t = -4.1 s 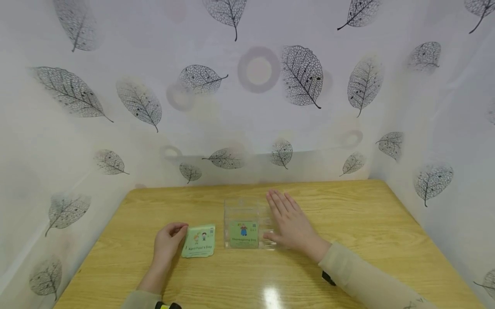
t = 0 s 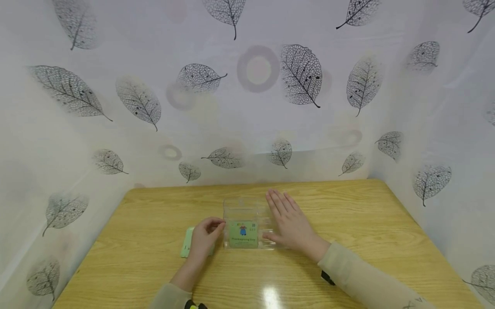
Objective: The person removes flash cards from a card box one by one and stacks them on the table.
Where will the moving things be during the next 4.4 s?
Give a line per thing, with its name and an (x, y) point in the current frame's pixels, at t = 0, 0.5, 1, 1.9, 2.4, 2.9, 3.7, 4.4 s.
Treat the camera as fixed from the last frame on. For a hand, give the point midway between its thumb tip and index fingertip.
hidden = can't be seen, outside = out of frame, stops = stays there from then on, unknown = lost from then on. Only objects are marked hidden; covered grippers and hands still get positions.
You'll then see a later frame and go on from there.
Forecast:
green flash card with blue figure: (244, 233) (244, 233) (244, 233) (244, 234) (244, 234) (242, 232) (239, 231) (235, 227)

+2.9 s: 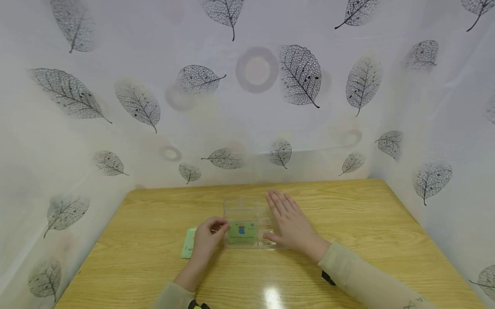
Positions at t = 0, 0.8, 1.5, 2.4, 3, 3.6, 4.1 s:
green flash card with blue figure: (242, 233) (239, 232) (235, 228) (230, 229) (222, 229) (213, 230) (206, 232)
left hand: (228, 225) (225, 222) (221, 218) (216, 219) (207, 219) (198, 220) (190, 222)

